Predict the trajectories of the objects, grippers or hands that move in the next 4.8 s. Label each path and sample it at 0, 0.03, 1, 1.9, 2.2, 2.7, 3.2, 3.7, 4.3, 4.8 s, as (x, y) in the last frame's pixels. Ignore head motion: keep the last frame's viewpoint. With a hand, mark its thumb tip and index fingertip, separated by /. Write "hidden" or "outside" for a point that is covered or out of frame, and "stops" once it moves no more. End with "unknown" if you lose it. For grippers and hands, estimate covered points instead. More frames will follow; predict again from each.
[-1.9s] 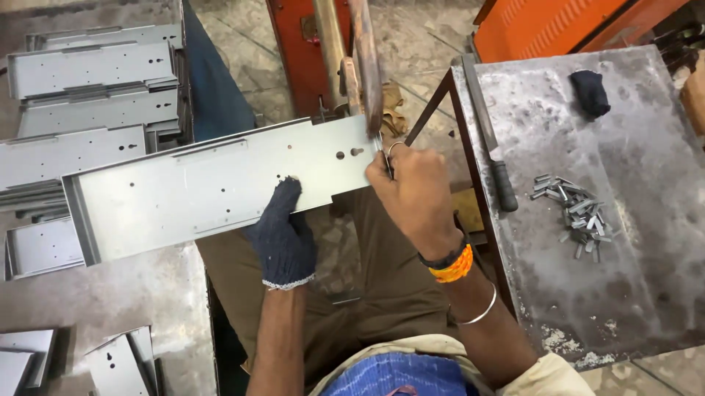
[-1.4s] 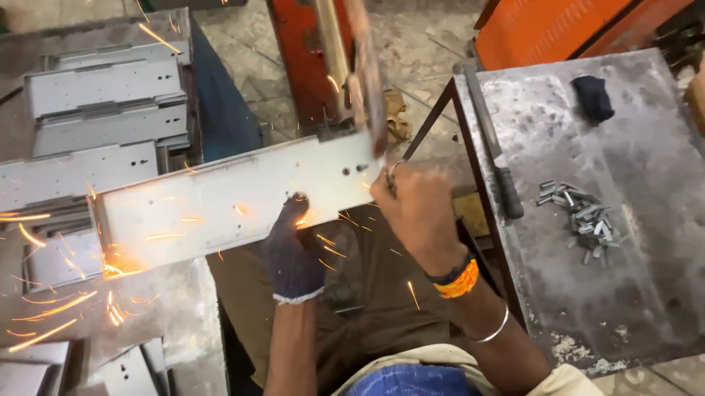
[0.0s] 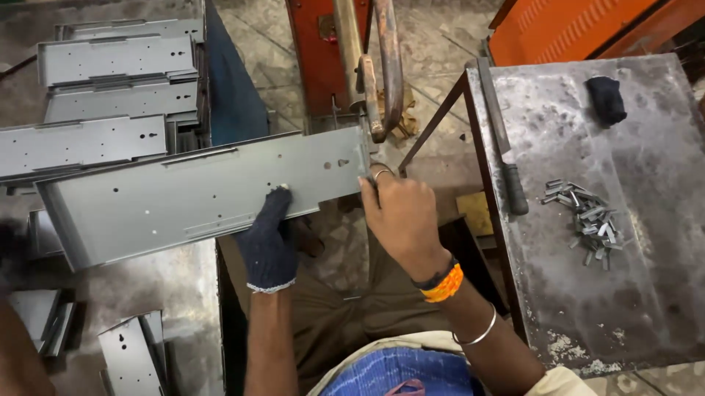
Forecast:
long grey sheet-metal panel: (209, 198) (205, 198) (155, 347) (130, 338) stops
long grey sheet-metal panel: (44, 233) (44, 233) (44, 233) (44, 233) (44, 233) (116, 259) (126, 234) (371, 186) (435, 179) (455, 181)
narrow flat metal strip tool: (371, 179) (367, 179) (314, 217) (300, 233) (319, 226) (325, 220) (363, 203) (470, 200) (557, 198) (519, 195)
left hand: (286, 214)/(285, 194) (282, 215)/(282, 194) (183, 291)/(171, 302) (149, 249)/(157, 250) (150, 241)/(159, 250) (159, 272)/(164, 272) (128, 249)/(143, 223) (323, 208)/(328, 202) (362, 224)/(366, 209) (368, 224)/(381, 205)
right hand: (361, 180)/(374, 182) (358, 183)/(371, 187) (325, 233)/(335, 234) (311, 246)/(325, 247) (328, 240)/(336, 237) (335, 234)/(343, 233) (375, 220)/(368, 212) (538, 203)/(553, 218) (539, 198)/(563, 208) (554, 181)/(553, 183)

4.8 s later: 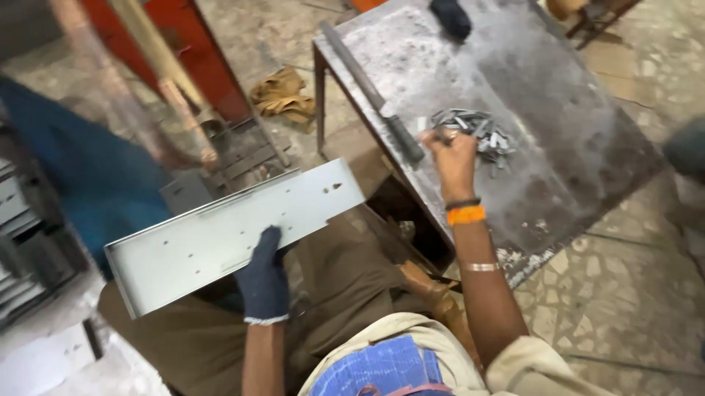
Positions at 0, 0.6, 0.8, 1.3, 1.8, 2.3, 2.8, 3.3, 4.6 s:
long grey sheet-metal panel: (237, 235) (229, 251) (226, 255) (193, 281) (106, 316) (67, 310) (86, 300) (58, 285) outside
narrow flat metal strip tool: (401, 164) (272, 221) (246, 249) (252, 233) (258, 217) (229, 200) (235, 198) (227, 204) (141, 370)
left hand: (270, 257)/(273, 234) (266, 264)/(269, 242) (270, 267)/(270, 244) (249, 303)/(241, 272) (217, 289)/(209, 261) (180, 284)/(170, 255) (195, 279)/(183, 249) (167, 270)/(153, 234) outside
right hand: (424, 138)/(425, 140) (286, 218)/(285, 215) (268, 257)/(254, 245) (318, 199)/(331, 176) (245, 213)/(246, 195) (212, 198)/(237, 206) (223, 196)/(248, 201) (214, 206)/(212, 187) (162, 369)/(180, 358)

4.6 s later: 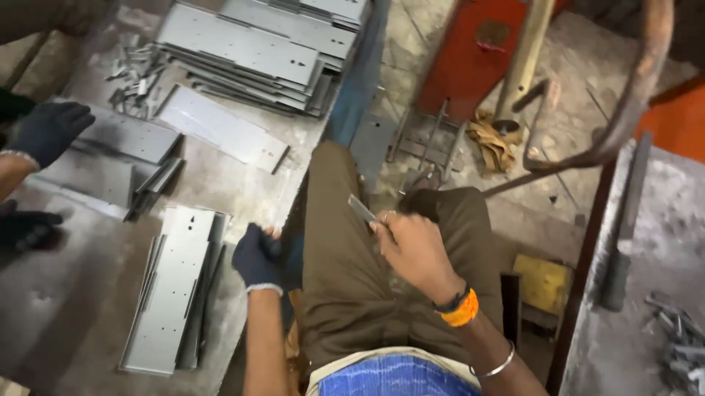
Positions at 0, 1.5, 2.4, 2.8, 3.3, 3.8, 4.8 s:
narrow flat metal strip tool: (362, 211) hidden hidden hidden hidden hidden (634, 270)
pile of small metal clips: (674, 341) outside outside outside (695, 253) (677, 252) (677, 252)
left hand: (249, 225)/(258, 230) (602, 297)/(598, 298) (652, 290)/(649, 283) (661, 272)/(657, 260) (622, 265)/(624, 260) (610, 262)/(613, 255) (620, 251)/(622, 248)
right hand: (375, 226)/(384, 231) (674, 307)/(702, 304) (678, 334)/outside (655, 270)/(689, 262) (648, 273)/(667, 254) (693, 279)/(696, 271) (616, 256)/(615, 265)

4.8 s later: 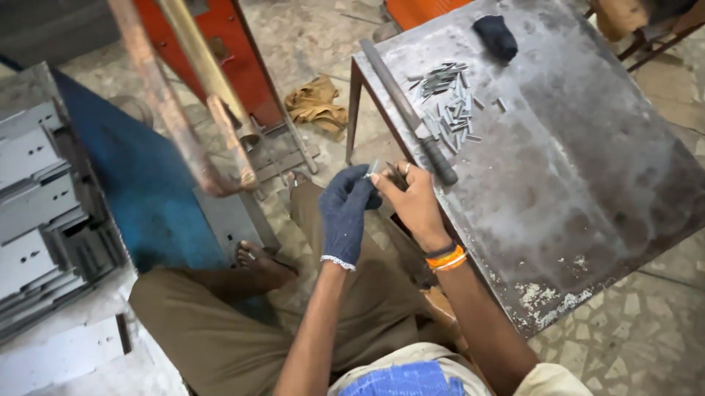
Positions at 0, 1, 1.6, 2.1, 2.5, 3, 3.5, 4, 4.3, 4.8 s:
long grey sheet-metal panel: (55, 354) (55, 354) (55, 354) (36, 379) (85, 382) (130, 351) (179, 333) (175, 326) (162, 304) (116, 290)
narrow flat metal strip tool: (393, 176) (279, 215) (194, 257) (147, 318) (147, 314) (128, 314) (203, 281) (271, 258) (291, 247) (264, 213)
small metal clip: (372, 168) (272, 213) (190, 256) (134, 316) (133, 311) (111, 309) (181, 274) (250, 239) (269, 222) (247, 193)
left hand: (368, 177)/(371, 171) (272, 223)/(259, 204) (191, 267)/(179, 251) (48, 391)/outside (91, 391)/(95, 388) (169, 357)/(157, 338) (223, 335)/(218, 312) (230, 333)/(224, 317) (239, 310)/(236, 293) (204, 285)/(193, 264)
right hand: (375, 178)/(381, 184) (287, 225)/(279, 210) (202, 262)/(196, 253) (160, 319)/(157, 311) (160, 319)/(159, 313) (144, 320)/(142, 309) (204, 285)/(202, 279) (261, 254)/(257, 237) (278, 240)/(279, 222) (248, 213)/(256, 196)

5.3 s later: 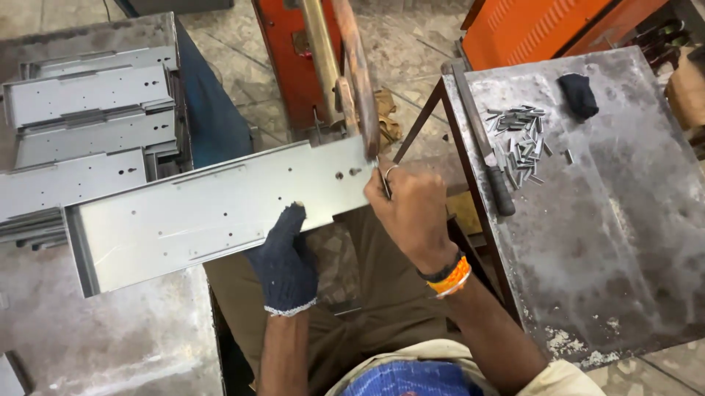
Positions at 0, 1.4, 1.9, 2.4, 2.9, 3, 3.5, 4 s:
long grey sheet-metal panel: (222, 215) (230, 211) (227, 200) (231, 203) (224, 175) (225, 171) (251, 167) (114, 388)
narrow flat metal strip tool: (382, 180) (386, 182) (386, 169) (391, 175) (390, 169) (391, 165) (401, 166) (259, 276)
left hand: (297, 229)/(300, 208) (299, 233)/(305, 209) (294, 227)/(301, 198) (302, 231)/(309, 203) (299, 198)/(301, 176) (299, 199)/(301, 174) (307, 208)/(311, 175) (202, 306)/(186, 303)
right hand: (372, 174)/(387, 185) (376, 174)/(383, 160) (377, 163)/(386, 170) (379, 169)/(388, 160) (382, 171)/(386, 148) (385, 168)/(388, 149) (393, 165)/(397, 142) (274, 286)/(286, 282)

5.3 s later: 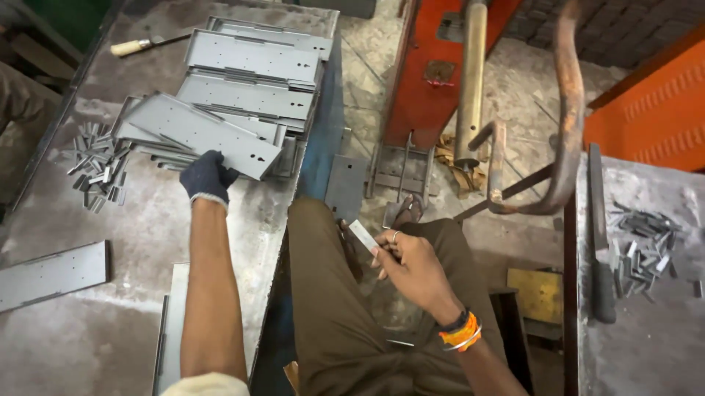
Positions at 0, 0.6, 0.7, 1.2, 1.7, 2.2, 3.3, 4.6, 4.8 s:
long grey sheet-metal panel: (198, 134) (358, 191) (369, 198) (405, 207) (462, 240) (430, 243) (404, 233) (393, 197) (401, 190)
narrow flat metal strip tool: (365, 236) (500, 247) (551, 256) (551, 259) (551, 264) (519, 248) (554, 266) (528, 229) (535, 217)
left hand: (216, 150)/(215, 157) (357, 211)/(359, 201) (375, 221)/(378, 209) (396, 228)/(400, 219) (463, 266)/(468, 249) (436, 271)/(451, 253) (419, 266)/(439, 250) (409, 242)/(432, 220) (414, 231)/(438, 210)
right hand: (376, 250)/(374, 248) (502, 258)/(501, 244) (546, 265)/(553, 253) (624, 277)/(642, 278) (543, 263)/(552, 257) (532, 254)/(527, 246) (549, 255)/(559, 242) (522, 218)/(530, 210) (530, 209)/(537, 200)

